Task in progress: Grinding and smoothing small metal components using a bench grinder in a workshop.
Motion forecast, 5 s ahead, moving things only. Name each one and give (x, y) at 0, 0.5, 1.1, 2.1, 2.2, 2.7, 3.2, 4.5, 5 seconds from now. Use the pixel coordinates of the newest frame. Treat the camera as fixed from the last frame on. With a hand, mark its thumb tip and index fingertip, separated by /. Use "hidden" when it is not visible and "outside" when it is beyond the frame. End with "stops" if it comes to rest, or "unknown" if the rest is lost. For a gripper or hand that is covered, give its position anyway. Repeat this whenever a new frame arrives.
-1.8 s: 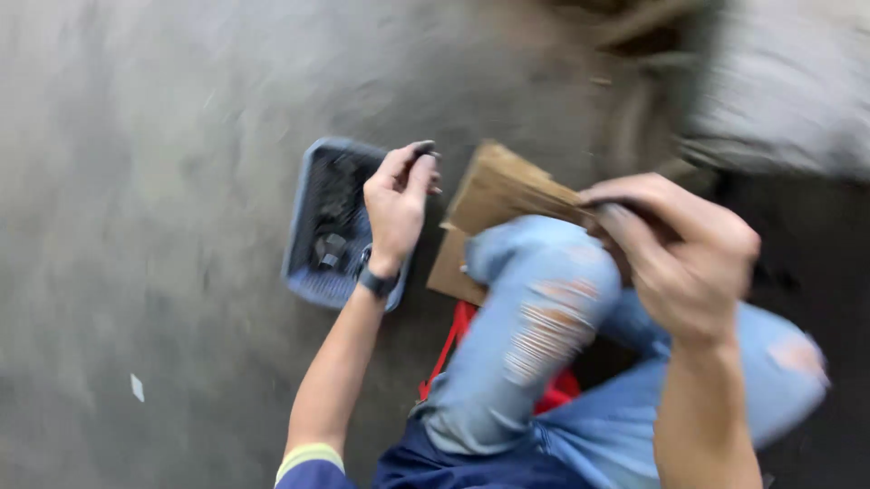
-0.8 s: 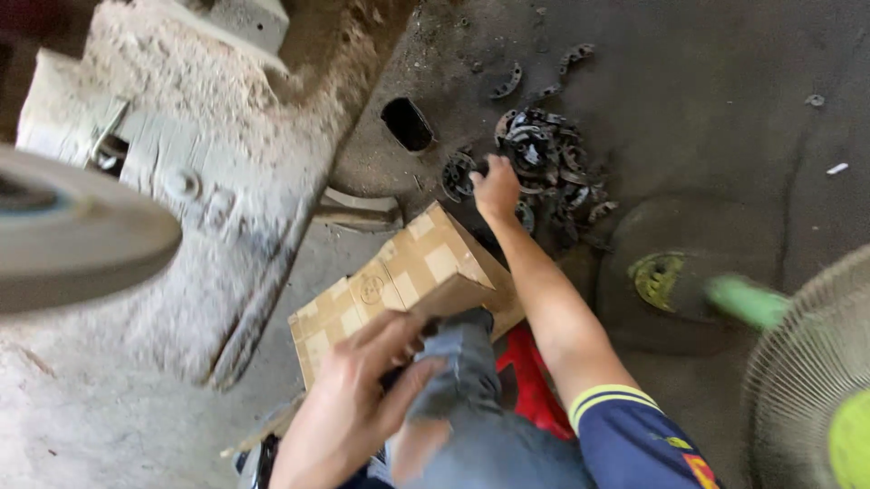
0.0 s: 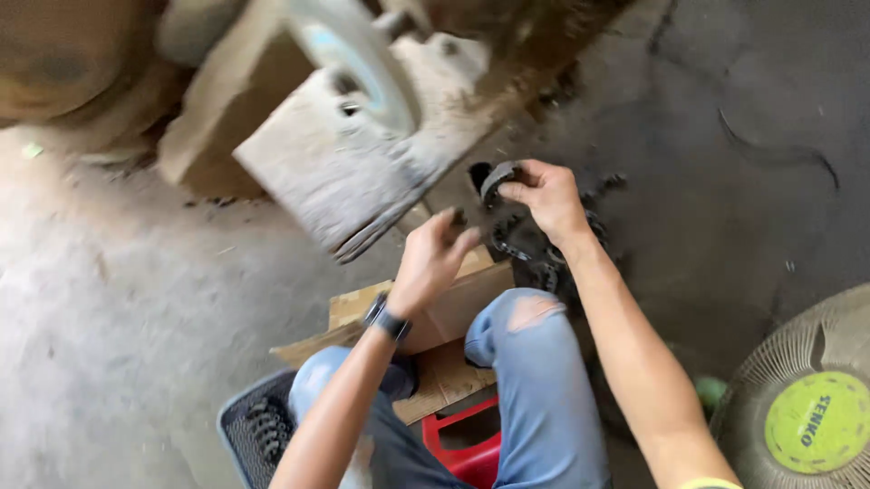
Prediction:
curved metal brake shoe: (499, 175) (407, 157) (394, 157) (388, 161) (388, 162) (399, 161) (376, 165) stops
left hand: (477, 233)/(460, 227) (391, 180)/(388, 175) (383, 163)/(380, 163) (381, 169)/(377, 168) (383, 172)/(379, 170) (392, 167)/(388, 164) (356, 189)/(354, 176) (372, 185)/(369, 179) (364, 195)/(363, 186)
right hand: (505, 186)/(500, 172) (426, 159)/(420, 150) (422, 153)/(415, 148) (414, 153)/(409, 145) (414, 151)/(409, 144) (424, 148)/(419, 138) (394, 164)/(387, 160) (400, 160)/(394, 153) (394, 167)/(388, 159)

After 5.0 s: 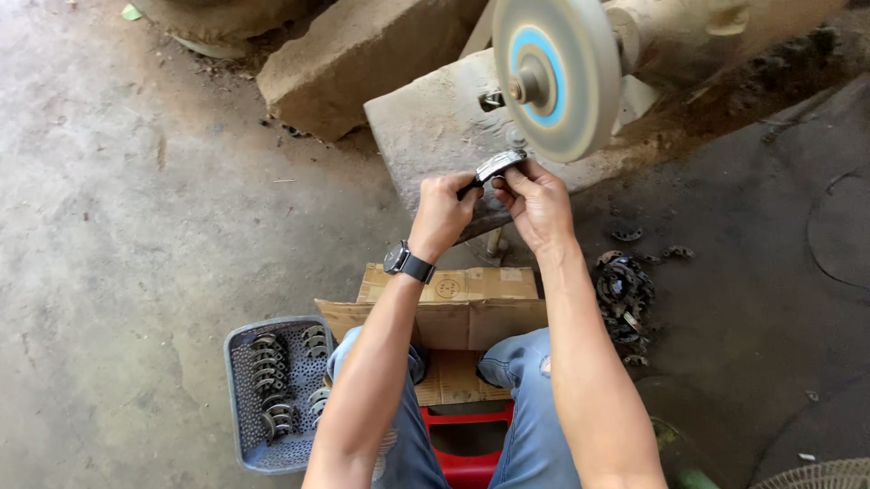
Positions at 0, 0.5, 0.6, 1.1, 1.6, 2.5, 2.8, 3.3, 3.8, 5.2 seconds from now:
curved metal brake shoe: (499, 164) (491, 155) (489, 156) (487, 158) (485, 155) (494, 154) (492, 152) (482, 156) (476, 154) (473, 154)
left hand: (478, 187)/(480, 177) (475, 183)/(471, 182) (478, 182)/(477, 178) (472, 183)/(472, 174) (472, 176)/(473, 167) (478, 182)/(478, 169) (476, 178)/(473, 170) (460, 180)/(461, 169) (459, 181)/(458, 171) (452, 176)/(449, 167)
right hand: (513, 167)/(509, 157) (503, 159)/(498, 151) (507, 159)/(502, 151) (504, 162)/(499, 152) (507, 160)/(501, 152) (508, 160)/(504, 151) (510, 157)/(505, 149) (497, 162)/(491, 154) (491, 161)/(485, 152) (487, 162)/(480, 154)

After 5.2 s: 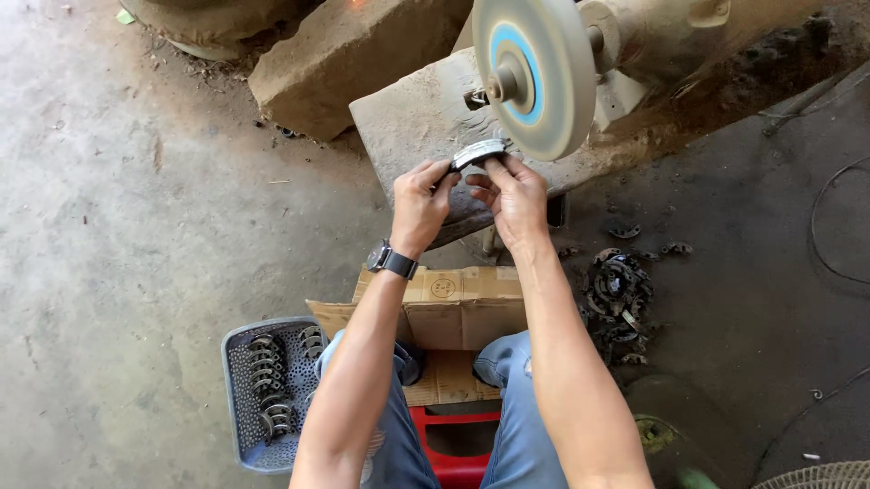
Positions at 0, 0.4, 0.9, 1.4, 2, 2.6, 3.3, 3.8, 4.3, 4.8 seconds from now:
curved metal brake shoe: (477, 152) (493, 157) (499, 152) (504, 159) (531, 165) (508, 158) (513, 161) (479, 185) (394, 309) (411, 305)
left hand: (456, 174)/(453, 165) (477, 177)/(478, 162) (488, 169)/(485, 161) (482, 174)/(479, 167) (514, 172)/(515, 174) (487, 182)/(485, 174) (493, 174)/(499, 158) (458, 213)/(459, 204) (400, 352)/(399, 328) (401, 352)/(399, 330)
right hand: (492, 160)/(485, 152) (515, 161)/(507, 151) (522, 156)/(514, 150) (523, 167)/(510, 164) (554, 167)/(542, 165) (527, 161)/(516, 159) (535, 159)/(527, 151) (493, 175)/(483, 174) (395, 290)/(386, 289) (423, 286)/(409, 278)

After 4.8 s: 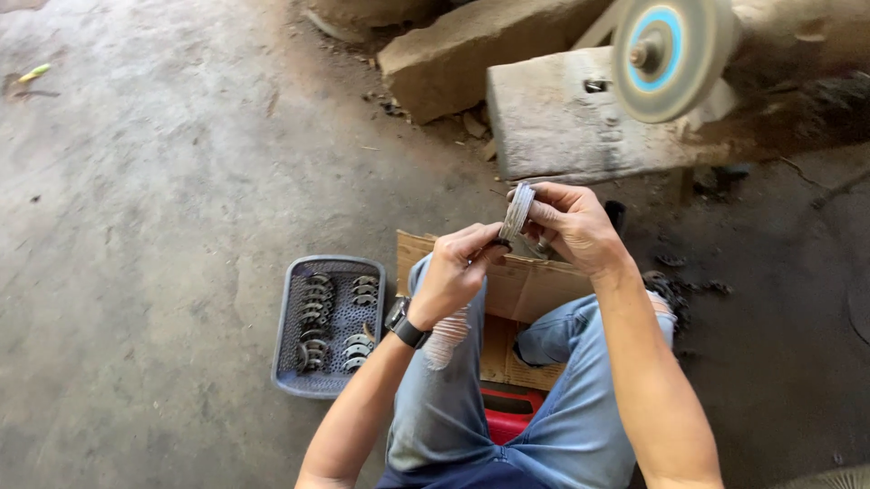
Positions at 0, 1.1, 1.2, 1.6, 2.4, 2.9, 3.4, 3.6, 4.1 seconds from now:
curved metal brake shoe: (517, 213) (574, 134) (574, 135) (575, 133) (472, 137) (278, 255) (309, 329) (313, 325) hidden
left hand: (501, 249)/(507, 226) (554, 152)/(555, 145) (555, 152)/(556, 144) (558, 149)/(558, 141) (466, 166)/(475, 158) (293, 265)/(294, 266) (324, 329)/(318, 335) (329, 323)/(323, 327) (348, 226)/(347, 218)
right hand: (528, 202)/(514, 198) (584, 145)/(579, 140) (584, 145)/(581, 139) (585, 143)/(582, 136) (478, 136)/(469, 141) (315, 221)/(309, 217) (324, 228)/(315, 220) (322, 234)/(315, 224) (433, 188)/(425, 187)

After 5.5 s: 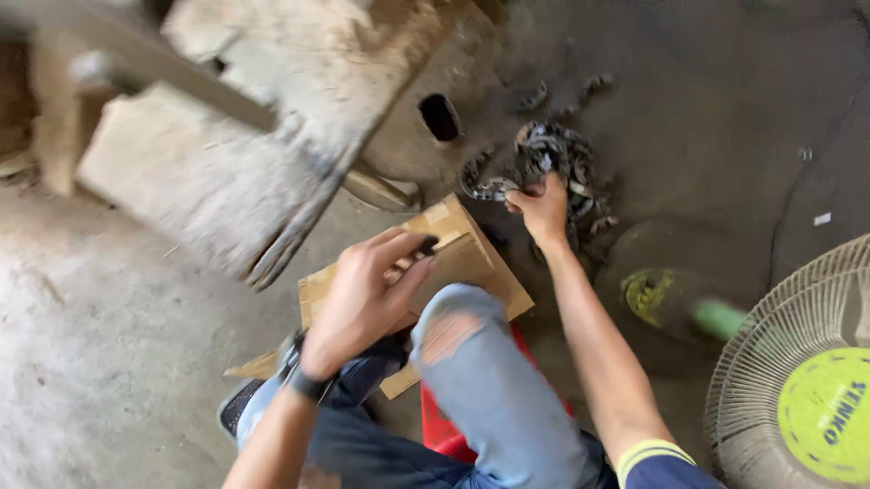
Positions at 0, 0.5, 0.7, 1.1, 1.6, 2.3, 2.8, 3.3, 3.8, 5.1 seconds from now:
curved metal brake shoe: (500, 187) (317, 147) (294, 136) (278, 146) (275, 146) (277, 143) (272, 150) (272, 148) (274, 148) (256, 163)
left hand: (428, 264)/(431, 244) (307, 184)/(296, 167) (272, 175)/(257, 154) (256, 173)/(249, 162) (252, 165)/(244, 155) (260, 160)/(252, 150) (259, 171)/(249, 164) (260, 168)/(250, 159) (269, 175)/(257, 164) (265, 202)/(267, 200)
right hand: (513, 190)/(528, 189) (336, 158)/(321, 127) (320, 137)/(311, 125) (307, 132)/(300, 123) (308, 125)/(300, 119) (308, 119)/(301, 112) (296, 129)/(289, 121) (296, 125)/(289, 115) (295, 130)/(286, 116) (272, 154)/(261, 152)

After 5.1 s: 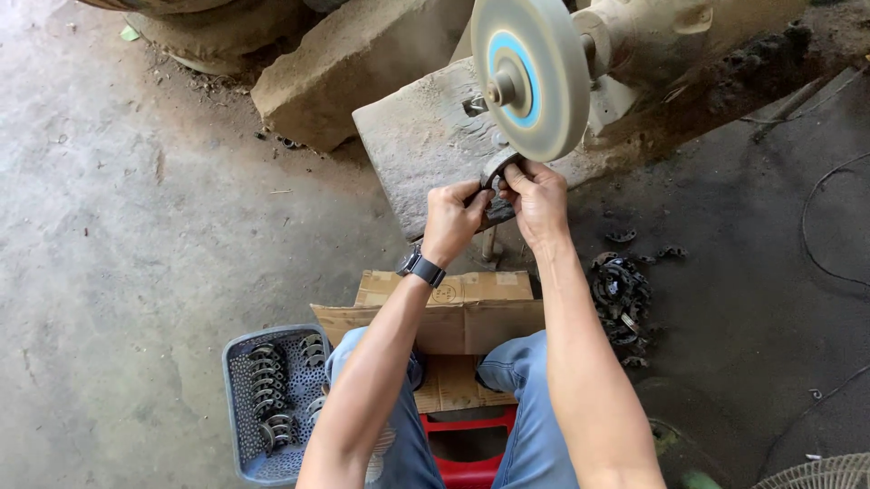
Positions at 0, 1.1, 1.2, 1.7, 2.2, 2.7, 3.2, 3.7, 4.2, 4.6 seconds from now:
curved metal brake shoe: (498, 164) (502, 165) (503, 172) (497, 169) (498, 163) (496, 163) (499, 160) (497, 171) (513, 171) (520, 165)
left hand: (488, 192)/(486, 191) (487, 184)/(484, 174) (493, 183)/(490, 172) (486, 181)/(482, 173) (478, 186)/(475, 178) (483, 185)/(481, 175) (485, 179)/(481, 168) (488, 178)/(484, 168) (505, 176)/(498, 174) (514, 173)/(513, 166)
right hand: (509, 165)/(503, 160) (515, 169)/(510, 159) (521, 168)/(516, 160) (514, 168)/(507, 160) (507, 169)/(501, 162) (510, 167)/(504, 160) (518, 164)/(511, 156) (522, 168)/(513, 160) (538, 168)/(531, 160) (549, 163)/(542, 154)

